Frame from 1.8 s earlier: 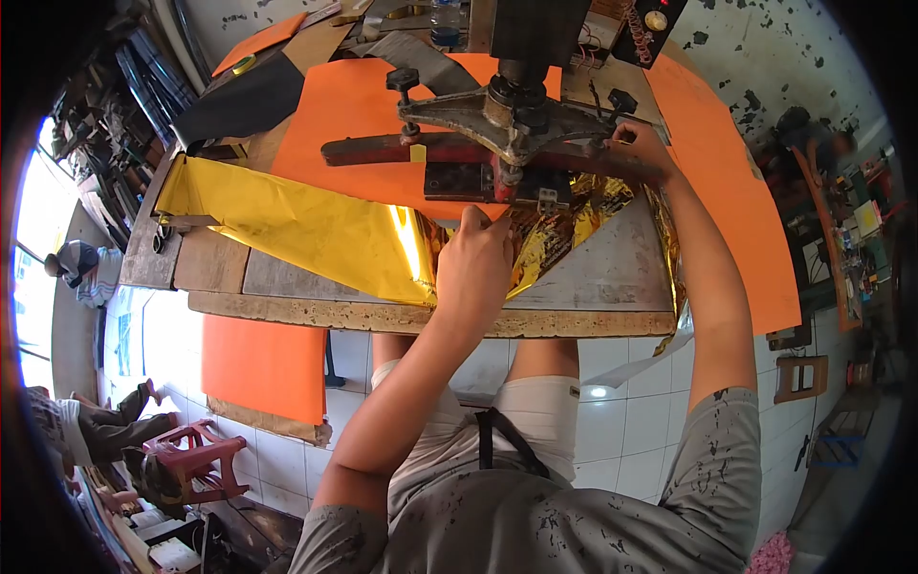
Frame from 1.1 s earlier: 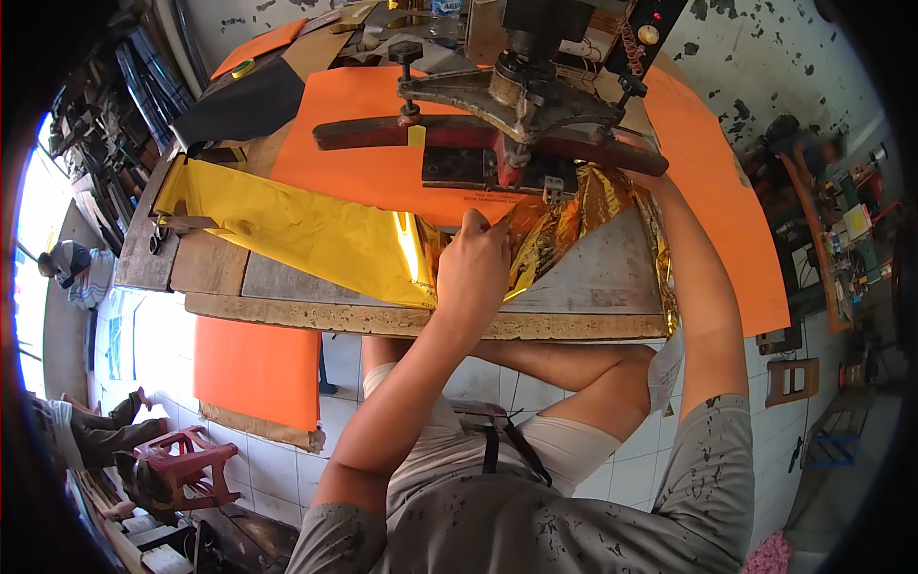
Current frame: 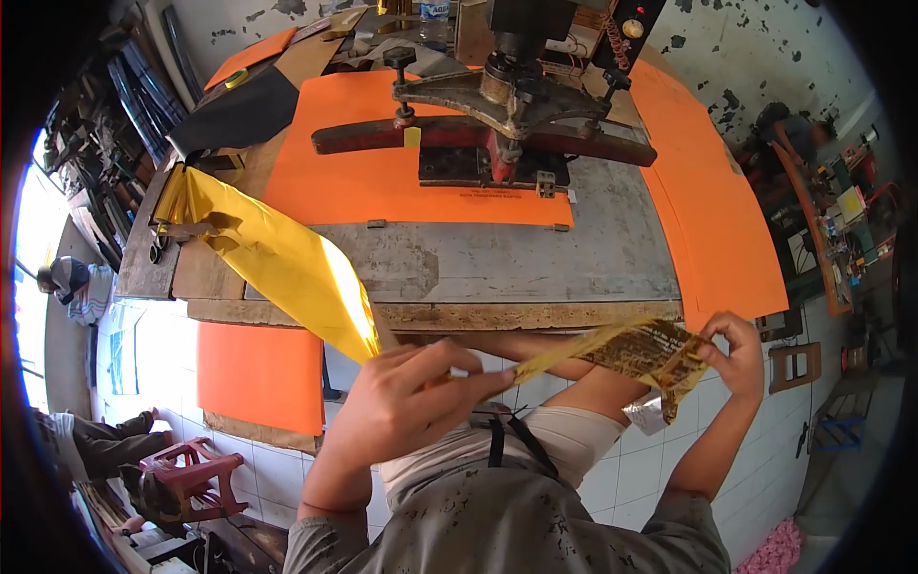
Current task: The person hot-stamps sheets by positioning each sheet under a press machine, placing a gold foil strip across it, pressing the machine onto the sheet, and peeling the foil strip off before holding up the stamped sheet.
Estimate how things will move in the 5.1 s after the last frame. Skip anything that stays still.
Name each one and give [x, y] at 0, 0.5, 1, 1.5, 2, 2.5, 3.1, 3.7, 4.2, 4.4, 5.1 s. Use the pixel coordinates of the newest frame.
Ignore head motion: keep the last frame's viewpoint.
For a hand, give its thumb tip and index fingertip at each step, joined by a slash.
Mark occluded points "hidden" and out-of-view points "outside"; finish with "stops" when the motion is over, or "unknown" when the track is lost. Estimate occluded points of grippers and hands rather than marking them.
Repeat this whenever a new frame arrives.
gold foil strip: [376, 342] [368, 424] [354, 424] [358, 411] [544, 435] stops
orange sheet: [399, 158] [399, 158] [399, 158] [399, 158] [399, 158] [388, 151] [401, 153] [436, 275] [450, 271] stops
left hand: [473, 395]/[498, 379] [411, 478]/[425, 455] [370, 446]/[358, 425] [368, 421]/[357, 400] [272, 298]/[270, 282] [282, 208]/[260, 199] [270, 169]/[254, 155] [250, 361]/[221, 329] [259, 395]/[265, 368] [362, 418]/[375, 388] [485, 383]/[489, 385]
right hand: [696, 349]/[710, 341] [640, 438]/[643, 428] [524, 412]/[526, 396] [564, 393]/[565, 377] [619, 284]/[622, 276] [558, 199]/[569, 184] [562, 189]/[565, 174] [598, 345]/[601, 339] [584, 373]/[583, 351] [580, 374]/[580, 349] [575, 377]/[576, 350]

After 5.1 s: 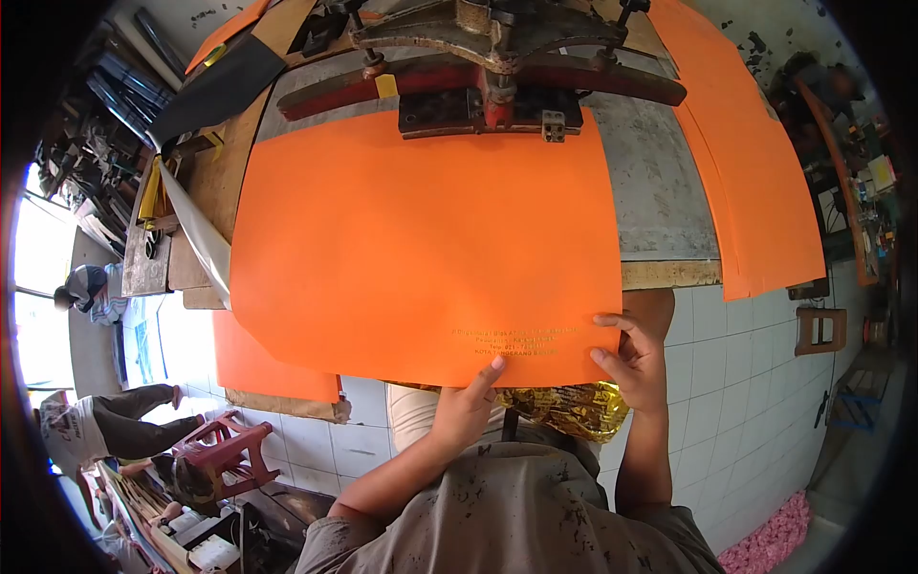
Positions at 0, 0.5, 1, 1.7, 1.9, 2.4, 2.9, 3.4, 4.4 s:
orange sheet: [427, 247] [422, 250] [419, 250] [423, 256] [428, 254] [532, 276] [746, 258] [754, 164] [750, 151]
left hand: [493, 358]/[498, 358] [491, 359]/[498, 350] [474, 360]/[480, 349] [456, 371]/[450, 341] [358, 388]/[374, 350] [301, 377]/[286, 339] [653, 401]/[679, 361] [446, 379]/[459, 377] [325, 367]/[321, 367]
right hand: [595, 354]/[597, 322] [594, 351]/[596, 318] [596, 350]/[595, 316] [619, 327]/[609, 291] [620, 299]/[609, 256] [709, 320]/[728, 264] [842, 269]/[848, 232] [772, 217]/[788, 203] [629, 308]/[660, 272]

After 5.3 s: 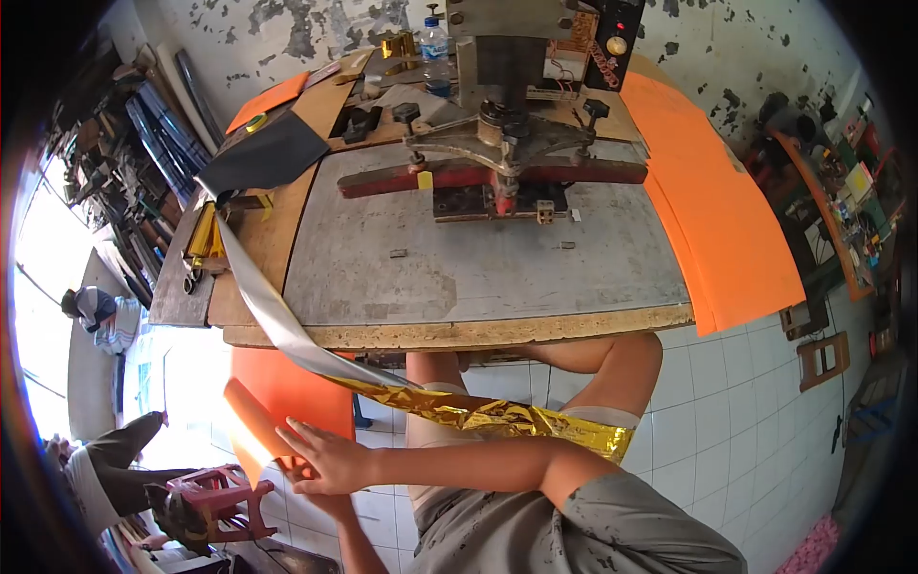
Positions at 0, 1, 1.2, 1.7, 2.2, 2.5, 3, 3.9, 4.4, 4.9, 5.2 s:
orange sheet: [287, 416] [504, 355] [505, 355] [480, 290] [438, 223] [415, 214] [414, 216] [425, 193] [424, 202] stops
left hand: [307, 467]/[298, 457] [343, 401]/[322, 353] [346, 403]/[323, 355] [318, 263]/[317, 233] [308, 179]/[310, 162] [304, 169]/[309, 158] [306, 169]/[311, 160] [383, 268]/[375, 244] [384, 270]/[376, 240] stops
right hand: [300, 478]/[285, 425] [658, 322]/[676, 281] [648, 321]/[657, 283] [609, 239]/[604, 214] [572, 174]/[569, 164] [565, 161]/[570, 158] [564, 163]/[572, 163] [582, 262]/[581, 232] [580, 262]/[580, 236] [581, 258]/[580, 221] [580, 261]/[579, 226]

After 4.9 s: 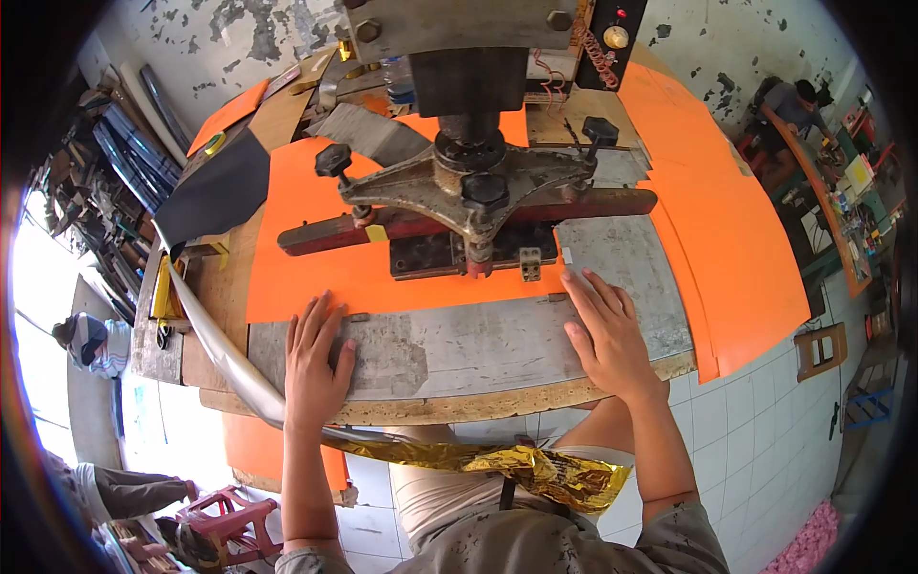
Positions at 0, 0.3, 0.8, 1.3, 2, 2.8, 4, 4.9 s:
gold foil strip: [390, 446] [390, 446] [390, 446] [378, 452] [405, 414] [432, 309] [436, 270] [432, 282]
orange sheet: [380, 261] [375, 262] [341, 213] stops
left hand: [347, 345]/[340, 310] [347, 345]/[340, 311] [304, 367]/[297, 349] [313, 443]/[299, 425] [270, 361]/[259, 329] [288, 312]/[276, 279] unknown
right hand: [571, 324]/[572, 278] [570, 327]/[571, 283] [561, 414]/[561, 394] [518, 498]/[527, 478] [670, 441]/[675, 443] [669, 255]/[679, 256] [645, 213]/[654, 214] [706, 190]/[703, 188]

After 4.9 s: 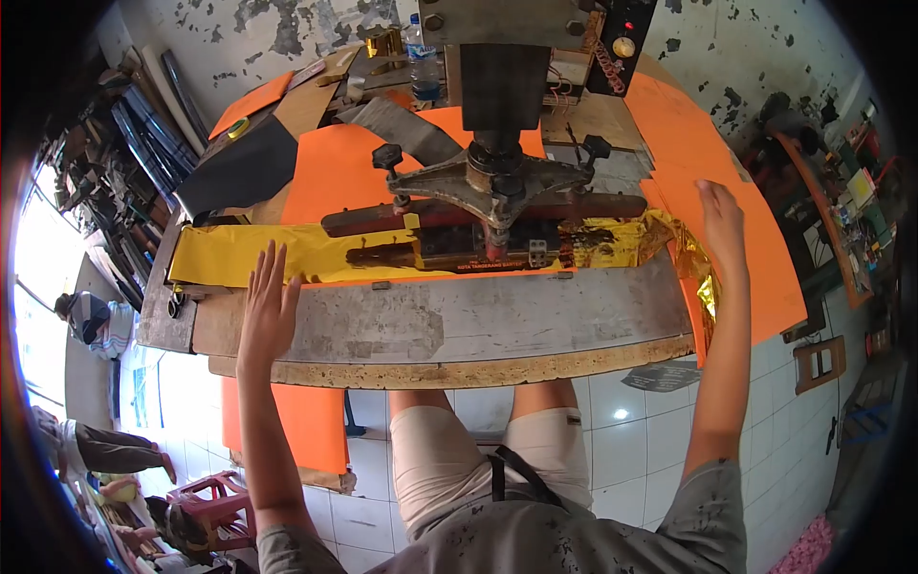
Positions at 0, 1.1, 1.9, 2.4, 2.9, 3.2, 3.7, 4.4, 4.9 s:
gold foil strip: [452, 255] [452, 255] [445, 261] [431, 295] [438, 362] [438, 370] [429, 376] [428, 364] [422, 364]
left hand: [293, 279]/[280, 246] [400, 404]/[367, 373] [399, 406]/[367, 375] [525, 451]/[521, 409] [562, 466]/[570, 423] [557, 463]/[572, 440] [557, 484]/[569, 456] [557, 470]/[576, 446] [561, 467]/[574, 449]
right hand: [701, 187]/[699, 185] [589, 315]/[595, 288] [585, 306]/[587, 277] [613, 384]/[614, 355] [573, 485]/[576, 462] [594, 486]/[612, 451] [627, 432]/[615, 383] [634, 392]/[643, 391] [635, 387]/[645, 391]

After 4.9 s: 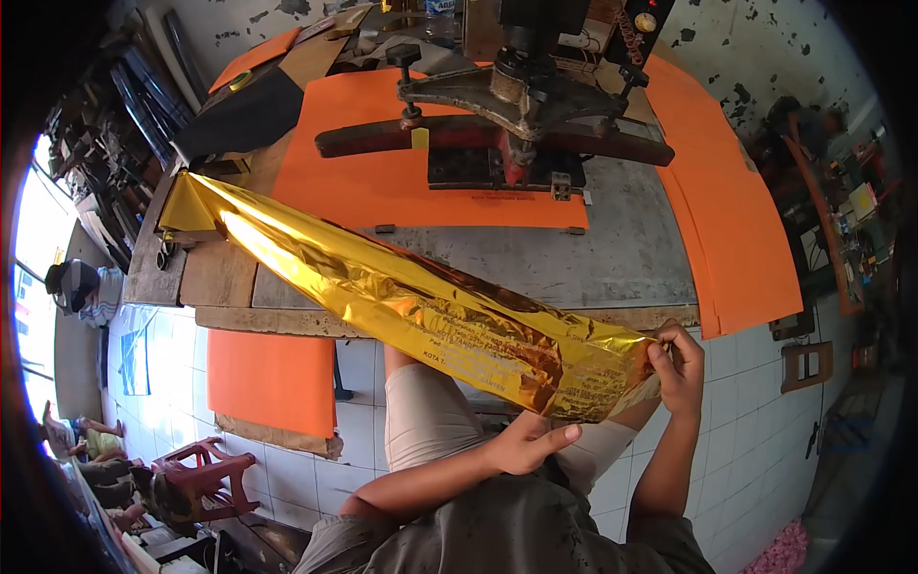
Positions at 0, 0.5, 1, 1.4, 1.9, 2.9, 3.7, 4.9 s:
gold foil strip: [426, 309] [424, 309] [423, 309] [425, 309] [435, 303] [462, 260] [467, 235] [460, 227]
left hand: [571, 428]/[582, 411] [577, 428]/[593, 400] [577, 427]/[593, 400] [568, 427]/[575, 418] [499, 444]/[515, 416] [343, 215]/[325, 220] [359, 196]/[330, 200] [348, 319]/[328, 288]
right hand: [649, 346]/[657, 351] [652, 343]/[658, 349] [653, 342]/[660, 348] [654, 343]/[663, 349] [654, 367]/[666, 363] [670, 245]/[675, 253] [645, 206]/[653, 214] [618, 295]/[630, 265]

